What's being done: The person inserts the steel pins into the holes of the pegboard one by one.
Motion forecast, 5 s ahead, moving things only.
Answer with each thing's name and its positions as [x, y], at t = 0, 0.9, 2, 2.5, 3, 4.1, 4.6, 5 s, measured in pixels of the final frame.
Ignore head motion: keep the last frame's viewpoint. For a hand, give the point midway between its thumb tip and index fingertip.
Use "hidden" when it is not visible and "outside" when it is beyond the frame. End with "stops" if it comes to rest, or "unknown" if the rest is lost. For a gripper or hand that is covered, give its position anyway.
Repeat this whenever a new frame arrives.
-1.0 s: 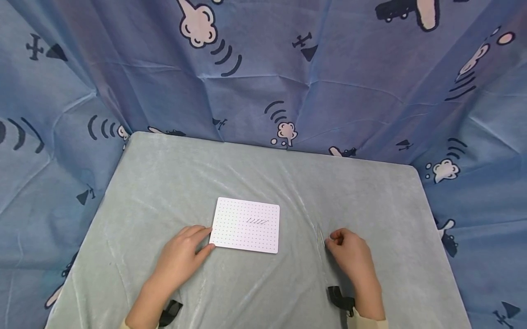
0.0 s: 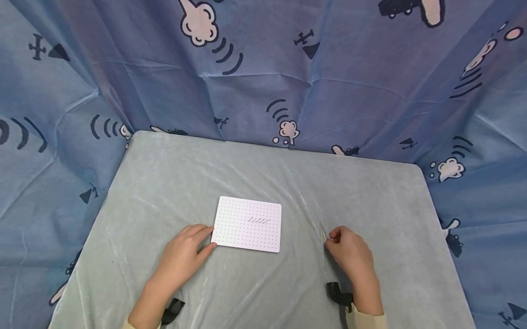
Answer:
thin steel pin: hidden [328, 238] [292, 219] [273, 220] stops
right hand: [339, 240] [337, 239] [301, 219] [284, 222] [281, 223] [279, 223] [317, 219] [330, 231]

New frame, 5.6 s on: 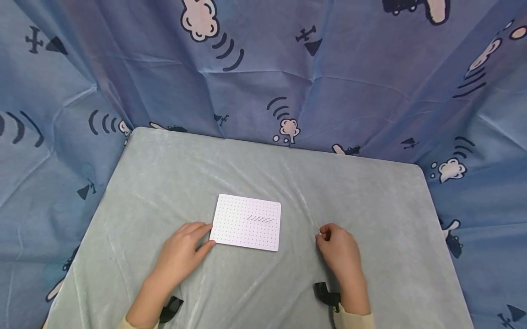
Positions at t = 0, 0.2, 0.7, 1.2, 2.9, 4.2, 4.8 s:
thin steel pin: hidden [318, 235] [317, 233] [320, 228] [274, 221] stops
right hand: [328, 235] [328, 236] [329, 237] [331, 232] [286, 223] [284, 223] [319, 219]

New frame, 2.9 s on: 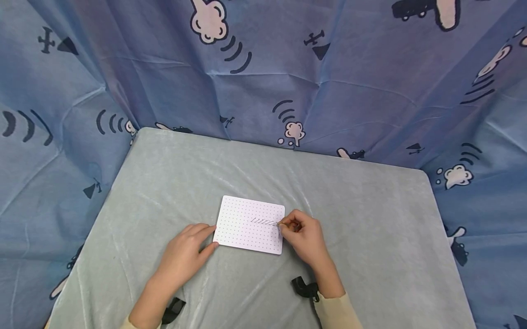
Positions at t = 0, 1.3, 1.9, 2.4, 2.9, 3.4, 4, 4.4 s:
right hand: [290, 226] [288, 226] [323, 222] [336, 239] [333, 243] [334, 243] [334, 242] [335, 238]

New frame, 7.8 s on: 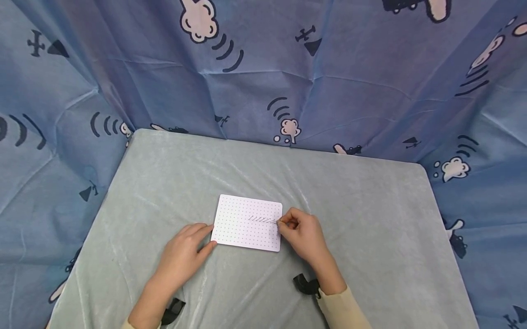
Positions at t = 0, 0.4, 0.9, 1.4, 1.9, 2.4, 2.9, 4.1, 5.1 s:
thin steel pin: hidden hidden hidden hidden hidden [317, 234] [323, 231] [286, 226] [271, 225]
right hand: [289, 224] [291, 224] [320, 228] [328, 233] [329, 234] [332, 239] [336, 237] [298, 229] [282, 228]

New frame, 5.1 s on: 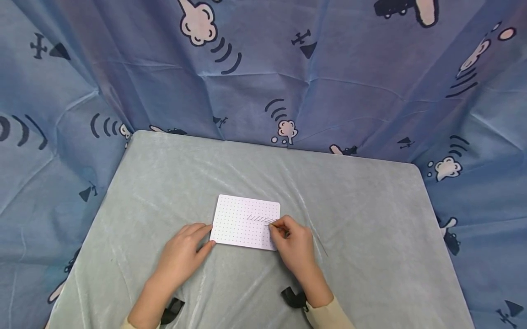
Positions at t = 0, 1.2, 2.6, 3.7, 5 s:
thin steel pin: hidden hidden hidden [320, 238] [286, 223]
right hand: [280, 227] [278, 227] [328, 231] [330, 240] [296, 224]

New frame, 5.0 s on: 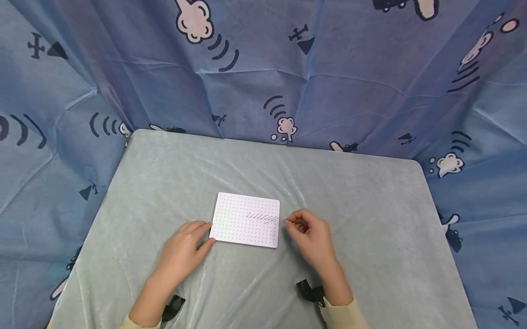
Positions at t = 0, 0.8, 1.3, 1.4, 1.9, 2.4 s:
thin steel pin: [285, 220] [274, 222] stops
right hand: [295, 222] [284, 225] stops

